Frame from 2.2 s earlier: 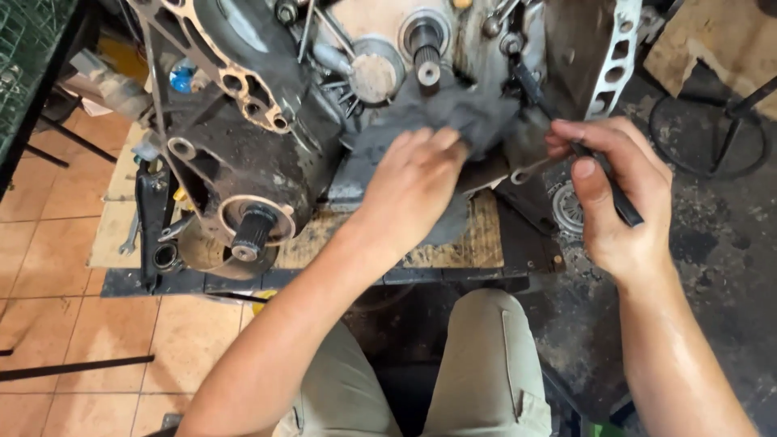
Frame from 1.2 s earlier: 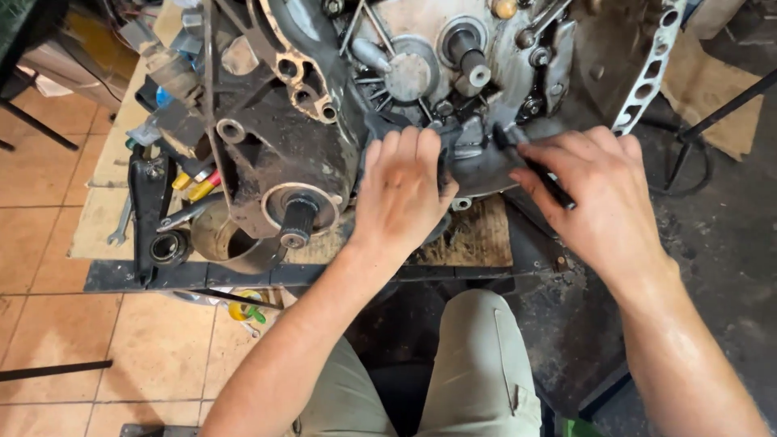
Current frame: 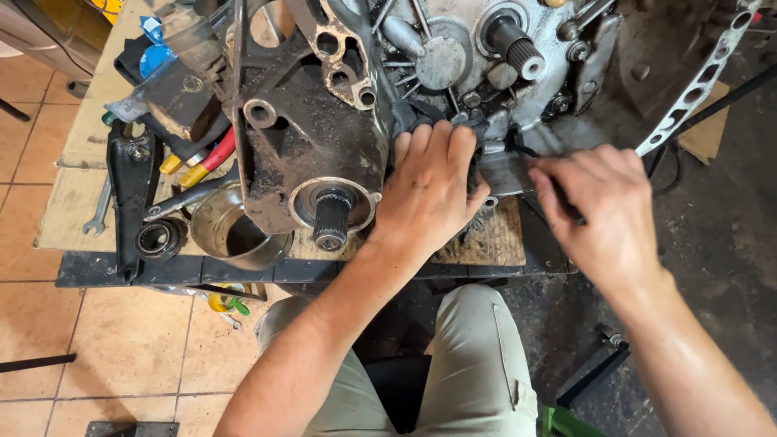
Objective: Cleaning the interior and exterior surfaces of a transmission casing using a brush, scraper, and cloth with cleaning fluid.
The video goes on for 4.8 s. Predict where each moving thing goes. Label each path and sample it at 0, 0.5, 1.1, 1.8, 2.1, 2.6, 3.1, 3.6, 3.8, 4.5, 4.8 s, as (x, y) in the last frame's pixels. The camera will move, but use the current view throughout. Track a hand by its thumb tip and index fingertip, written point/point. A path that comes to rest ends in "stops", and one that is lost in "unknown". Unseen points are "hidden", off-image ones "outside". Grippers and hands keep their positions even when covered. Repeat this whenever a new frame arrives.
dark grey cloth: (427, 121) (427, 124) (478, 153) (483, 152) (477, 157) (475, 172) (486, 166) (479, 164) (479, 159) (488, 159) (489, 158)
small black brush: (546, 176) (579, 176) (653, 184) (736, 249) (724, 275) (723, 272) (535, 251) stops
metal scraper with black handle: (542, 214) (542, 214) (542, 214) (542, 214) (542, 214) (542, 214) (542, 214) (550, 209) (548, 211) (634, 182) (576, 162)
left hand: (479, 183)/(463, 156) (484, 178)/(464, 155) (564, 115)/(545, 121) (538, 146)/(533, 136) (529, 146)/(533, 152) (545, 127)/(553, 131) (485, 154)/(521, 141) (514, 166)/(540, 112) (517, 171)/(510, 153) (523, 181)/(524, 141) (521, 179)/(528, 109)
right hand: (538, 173)/(539, 169) (561, 170)/(560, 166) (648, 177)/(635, 182) (753, 241)/(726, 235) (742, 268)/(719, 262) (748, 286)/(716, 273) (521, 261)/(524, 232) (544, 221)/(549, 201) (536, 225)/(542, 209) (649, 225)/(658, 193) (566, 167)/(557, 148)

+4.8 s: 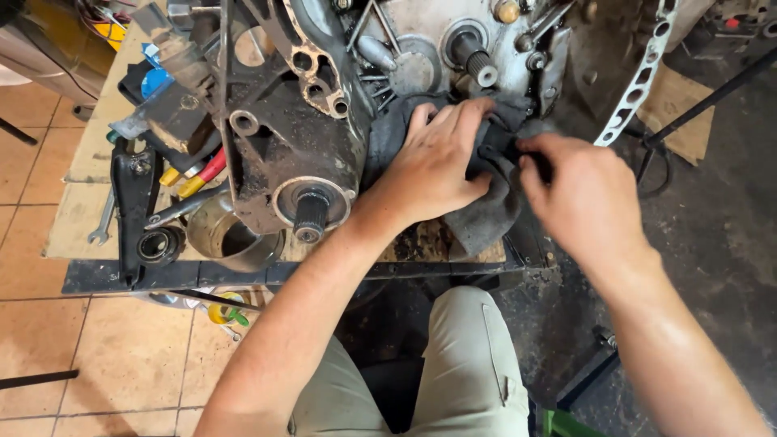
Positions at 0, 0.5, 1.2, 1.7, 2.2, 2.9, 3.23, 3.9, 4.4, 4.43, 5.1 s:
dark grey cloth: (459, 158) (464, 159) (468, 141) (463, 142) (464, 149) (464, 153) (457, 140) (473, 144) (479, 140) (482, 141) (477, 137)
metal scraper with black handle: (537, 158) (526, 155) (499, 156) (498, 157) (510, 150) (502, 152) (513, 137) (550, 153) (589, 226) (588, 226) (586, 246)
left hand: (490, 176)/(490, 112) (492, 174)/(468, 142) (490, 173)/(473, 135) (481, 179)/(471, 133) (481, 180)/(466, 150) (479, 180)/(472, 156) (482, 178)/(483, 141) (513, 126)/(517, 55) (522, 126)/(517, 55) (526, 123)/(521, 51) (530, 118)/(523, 59)
right hand: (528, 162)/(520, 146) (524, 157)/(518, 150) (504, 174)/(505, 155) (502, 178)/(502, 169) (520, 170)/(518, 159) (511, 172)/(506, 167) (507, 172)/(504, 168) (565, 182)/(550, 180) (611, 268)/(598, 265) (610, 269)/(596, 266) (607, 288)/(597, 285)

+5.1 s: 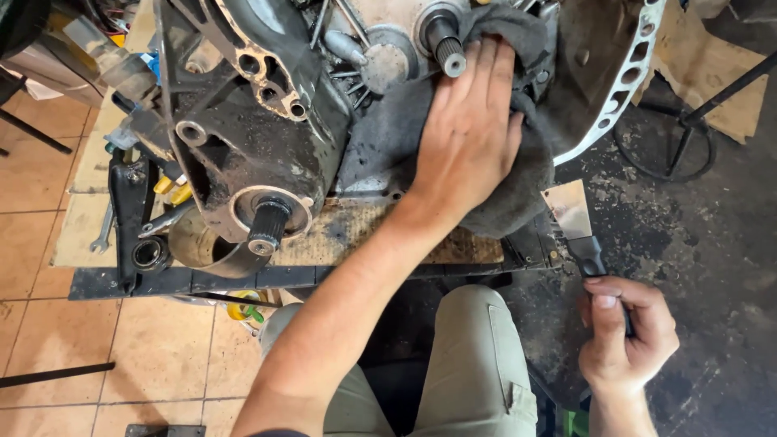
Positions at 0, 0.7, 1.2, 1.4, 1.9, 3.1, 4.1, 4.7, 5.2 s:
dark grey cloth: (461, 131) (491, 128) (493, 130) (498, 129) (492, 138) (499, 126) (500, 126) (486, 120) (472, 149)
metal scraper with black handle: (583, 246) (591, 255) (592, 258) (593, 261) (584, 265) (602, 276) (611, 293) (598, 297) (600, 302)
left hand: (519, 107)/(506, 43) (465, 101)/(499, 37) (480, 90)/(536, 5) (470, 99)/(512, 21) (482, 77)/outside (538, 26)/(557, 4) (492, 93)/(506, 46) (531, 84)/(538, 1) (495, 128)/(504, 104)
right hand: (608, 293)/(598, 289) (619, 302)/(607, 299) (618, 309)/(607, 304) (618, 313)/(607, 308) (611, 314)/(600, 309) (626, 325)/(617, 321) (633, 339)/(621, 336) (621, 341)/(610, 337) (625, 347)/(612, 343)

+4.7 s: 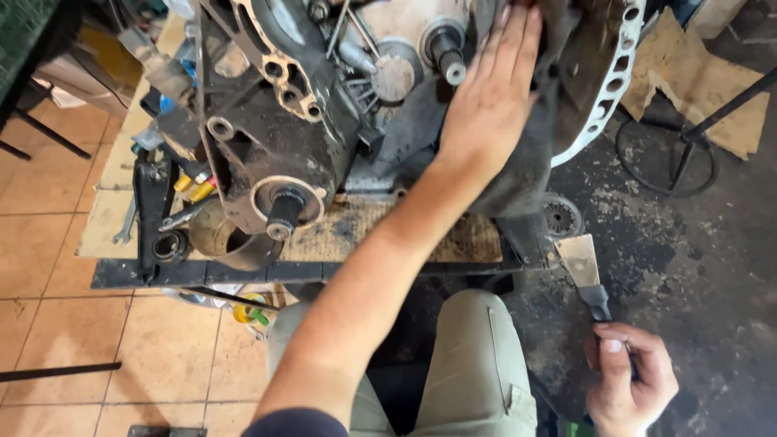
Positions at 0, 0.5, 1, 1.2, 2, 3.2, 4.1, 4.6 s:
dark grey cloth: (486, 121) (471, 147) (470, 140) (471, 131) (451, 147) (409, 138) (433, 147) (429, 144)
metal scraper with black handle: (591, 291) (593, 296) (583, 295) (588, 298) (581, 297) (583, 308) (569, 307) (567, 301)
left hand: (528, 89)/(533, 12) (491, 125)/(502, 105) (503, 122)/(516, 96) (487, 118)/(500, 85) (485, 146)/(505, 128) (487, 209)/(417, 183) (524, 227)/(497, 151) (507, 206)/(506, 150)
right hand: (613, 333)/(603, 329) (617, 338)/(605, 335) (609, 339)/(595, 335) (612, 340)/(601, 336) (606, 339)/(593, 337) (613, 352)/(601, 348) (598, 346)/(585, 345) (594, 340)/(582, 340)

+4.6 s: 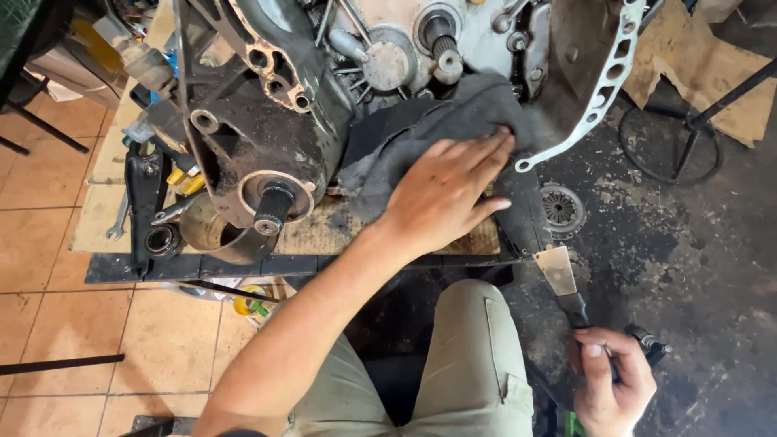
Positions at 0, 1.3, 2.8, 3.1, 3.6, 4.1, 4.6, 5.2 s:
dark grey cloth: (431, 140) (418, 138) (464, 300) (448, 281) (466, 203) (413, 192) (410, 194) (376, 144)
metal scraper with black handle: (569, 300) (551, 234) (511, 204) stops
left hand: (510, 203)/(510, 146) (474, 223)/(463, 154) (384, 252)/(399, 234) (397, 279)/(383, 256) (416, 267)/(421, 228) (326, 213)/(213, 189) (322, 218)/(193, 171) (307, 221)/(195, 172)
right hand: (596, 339)/(584, 339) (548, 263)/(554, 242) (517, 271)/(499, 287) (508, 249)/(491, 244) (498, 183)/(490, 162) (368, 218)/(353, 194) (374, 211)/(363, 194) (328, 158)/(323, 115)

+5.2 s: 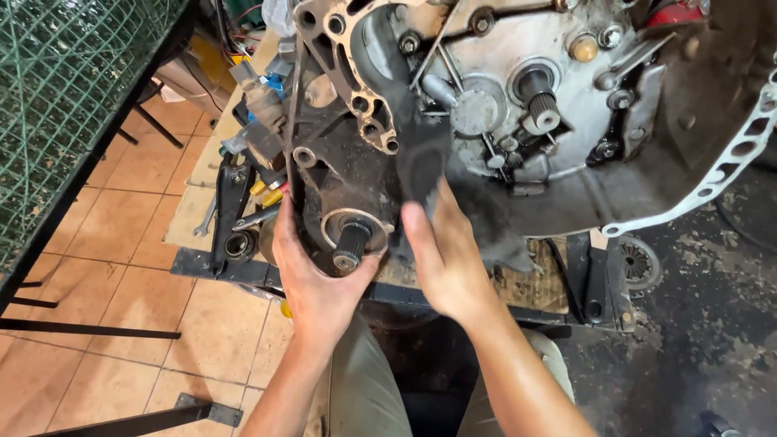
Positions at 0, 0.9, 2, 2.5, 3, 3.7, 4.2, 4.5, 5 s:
dark grey cloth: (455, 194) (426, 117) (447, 182) (446, 177) (443, 183) (457, 203) (453, 216) (444, 256) (450, 172)
right hand: (410, 207)/(404, 158) (378, 132)/(374, 85) (416, 244)/(423, 250) (406, 203)/(416, 162) (411, 218)/(408, 188) (427, 217)/(421, 193) (408, 250)/(412, 212) (451, 296)/(444, 273) (423, 145)/(425, 127)

